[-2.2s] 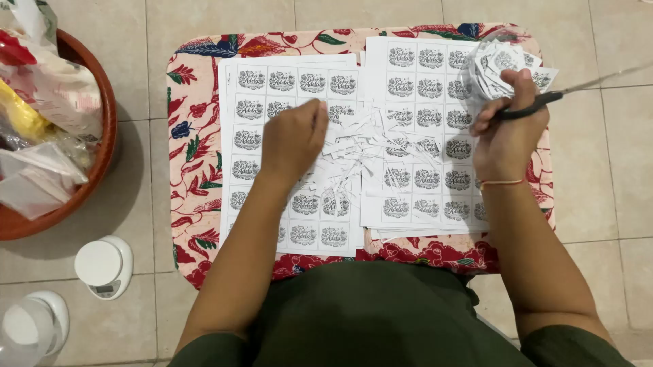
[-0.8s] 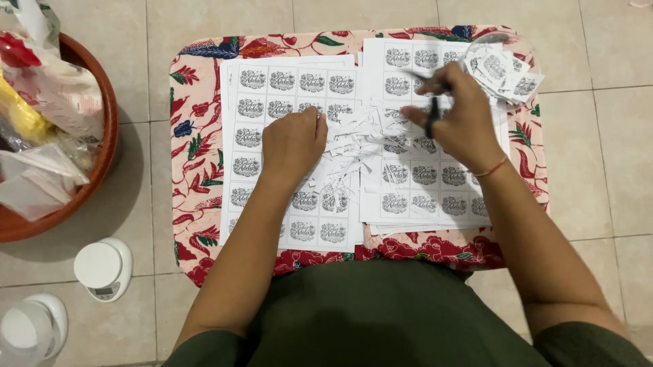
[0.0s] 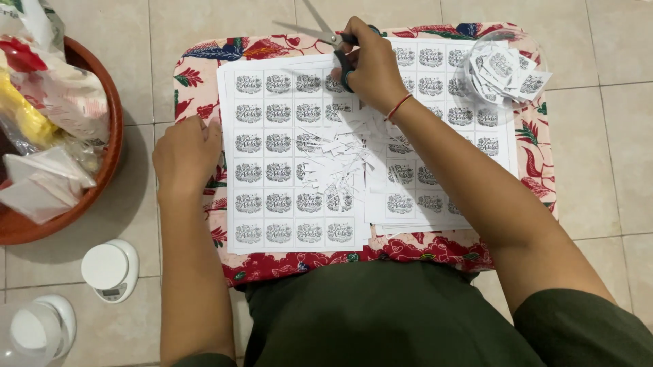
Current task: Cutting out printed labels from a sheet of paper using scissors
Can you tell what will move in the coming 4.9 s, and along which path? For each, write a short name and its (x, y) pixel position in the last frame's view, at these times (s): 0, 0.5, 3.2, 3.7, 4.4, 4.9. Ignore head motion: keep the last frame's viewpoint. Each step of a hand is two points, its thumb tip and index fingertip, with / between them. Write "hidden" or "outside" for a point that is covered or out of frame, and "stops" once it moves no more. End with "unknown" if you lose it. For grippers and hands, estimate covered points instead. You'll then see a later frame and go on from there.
black-handled scissors: (335, 43) (343, 37) hidden (523, 63) (486, 91) (490, 90)
printed label sheet: (294, 158) (275, 148) (322, 79) (345, 110) (336, 112) (330, 109)
left hand: (213, 119)/(205, 147) (200, 116)/(204, 143) (269, 133)/(267, 123) (241, 130)/(219, 161) (251, 135)/(255, 170) (248, 131)/(253, 168)
right hand: (338, 74)/(347, 49) (304, 60)/(336, 41) unknown

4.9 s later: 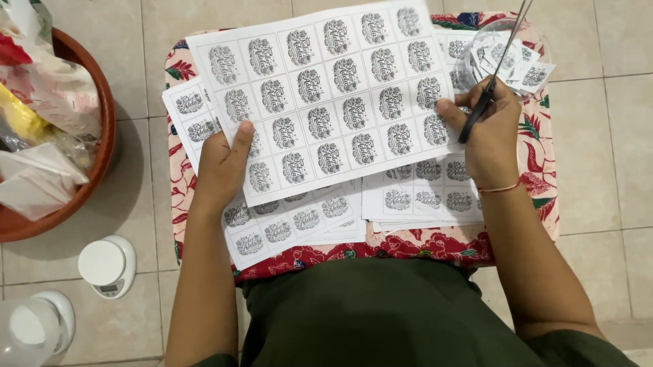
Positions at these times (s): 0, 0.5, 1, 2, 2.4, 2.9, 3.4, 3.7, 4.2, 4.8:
black-handled scissors: (492, 82) (479, 85) (478, 87) (471, 88) (478, 88) (471, 91) (486, 84) stops
left hand: (243, 125)/(248, 163) (241, 130)/(243, 168) (240, 133)/(243, 169) (228, 130)/(238, 162) (234, 129)/(238, 165) (239, 135)/(243, 168) (248, 135)/(243, 167) (250, 134)/(230, 166) (250, 135)/(231, 167) (256, 137)/(232, 168)
right hand: (437, 99)/(472, 104) (434, 98)/(462, 102) (432, 101)/(461, 103) (429, 112)/(458, 105) (434, 108)/(464, 103) (428, 108)/(458, 107) (438, 102)/(468, 103) stops

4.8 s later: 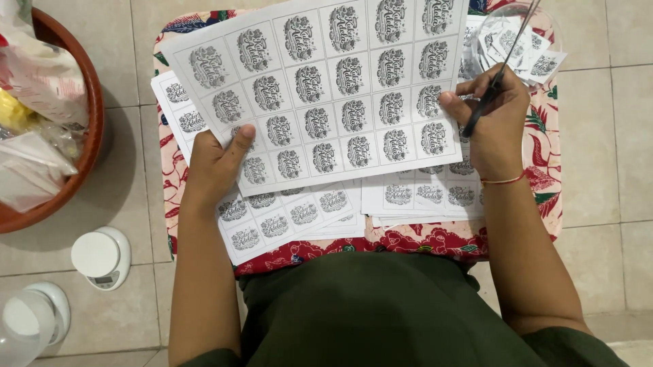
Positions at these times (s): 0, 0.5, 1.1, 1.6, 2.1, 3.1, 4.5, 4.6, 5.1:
black-handled scissors: (501, 71) (495, 78) (495, 122) (435, 173) (424, 171) (477, 100) (509, 121) (511, 126) (494, 151)
printed label sheet: (329, 95) (315, 89) (293, 78) (288, 75) (316, 113) (325, 118) (319, 117) (320, 118) (313, 109)
left hand: (251, 128)/(226, 159) (240, 122)/(217, 158) (227, 115)/(230, 132) (209, 116)/(218, 102) (245, 127)/(251, 116) (229, 136)/(252, 149) (240, 138)/(258, 136) (241, 137)/(259, 135) (232, 136)/(241, 130)
right hand: (441, 94)/(476, 94) (439, 92)/(455, 81) (483, 146)/(461, 134) (434, 200)/(425, 222) (415, 193)/(400, 206) (427, 130)/(447, 105) (478, 140)/(468, 119) (478, 147)/(481, 123) (453, 174)/(476, 134)

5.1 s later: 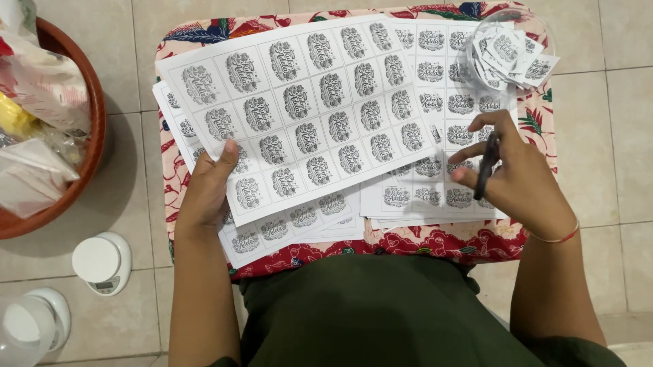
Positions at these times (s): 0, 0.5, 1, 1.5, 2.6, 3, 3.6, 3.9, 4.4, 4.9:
black-handled scissors: (490, 153) (446, 185) (426, 179) (420, 171) stops
printed label sheet: (311, 114) (284, 91) (296, 100) (300, 101) (303, 103) (306, 107) (304, 105) (304, 106) stops
left hand: (232, 140)/(241, 134) (209, 137)/(222, 120) (210, 138)/(224, 120) (212, 132)/(233, 125) (206, 143)/(219, 121) stops
right hand: (449, 177)/(471, 137) (442, 220)/(423, 217) (418, 214)/(400, 208) (404, 205)/(395, 199) (401, 204)/(396, 202) (402, 206)/(396, 202) (409, 203)/(395, 199) stops

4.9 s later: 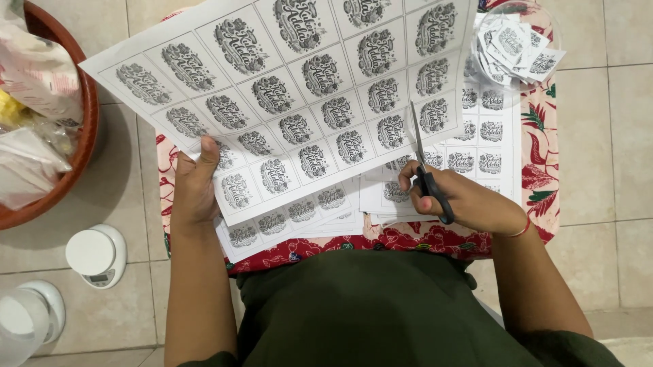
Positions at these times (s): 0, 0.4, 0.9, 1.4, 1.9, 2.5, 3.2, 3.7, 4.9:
printed label sheet: (308, 101) (303, 97) (303, 98) (303, 96) (302, 95) (302, 95) (305, 99) (312, 112) (321, 109)
left hand: (202, 135)/(217, 112) (202, 134)/(217, 113) (201, 135)/(216, 114) (200, 134)/(214, 112) (202, 133)/(215, 113) (200, 131)/(217, 114) (204, 138)/(220, 115) (215, 141)/(228, 117) (237, 143)/(252, 139)
right hand: (410, 199)/(398, 191) (407, 200)/(396, 187) (405, 199)/(404, 199) (403, 198)/(409, 201) (403, 197)/(413, 202) (402, 199)/(414, 204) (419, 203)/(402, 204) (431, 198)/(422, 221) (413, 185)/(406, 207)

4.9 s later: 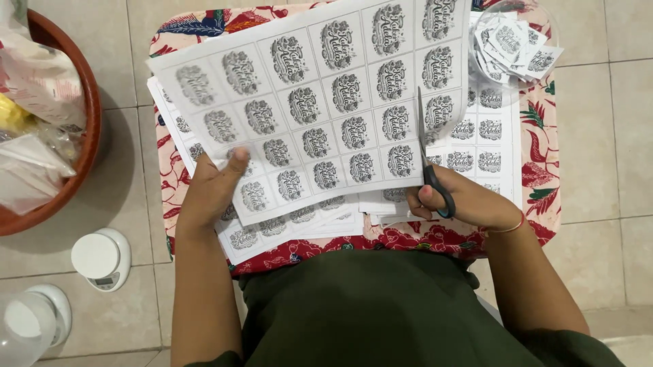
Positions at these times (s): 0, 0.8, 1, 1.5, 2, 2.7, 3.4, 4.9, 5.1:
black-handled scissors: (424, 158) (501, 117) (491, 98) (499, 106) (494, 105) (553, 116) (416, 179) (418, 161) (417, 159)
printed label sheet: (319, 110) (286, 103) (288, 105) (306, 114) (301, 117) (303, 116) (301, 114) (311, 119) (310, 119)
left hand: (237, 145)/(252, 141) (211, 138)/(213, 129) (212, 143)/(216, 126) (226, 153)/(234, 130) (213, 153)/(222, 131) (217, 154)/(224, 127) (214, 140)/(231, 123) (221, 144)/(240, 134) (221, 144)/(240, 132)
right hand: (411, 184)/(406, 206) (453, 152)/(457, 157) (438, 119)/(458, 116) (430, 122)/(467, 118) (432, 135)/(465, 129) (481, 145)/(485, 102) (415, 210)/(414, 232) (398, 190)/(404, 215) (400, 190)/(406, 212)

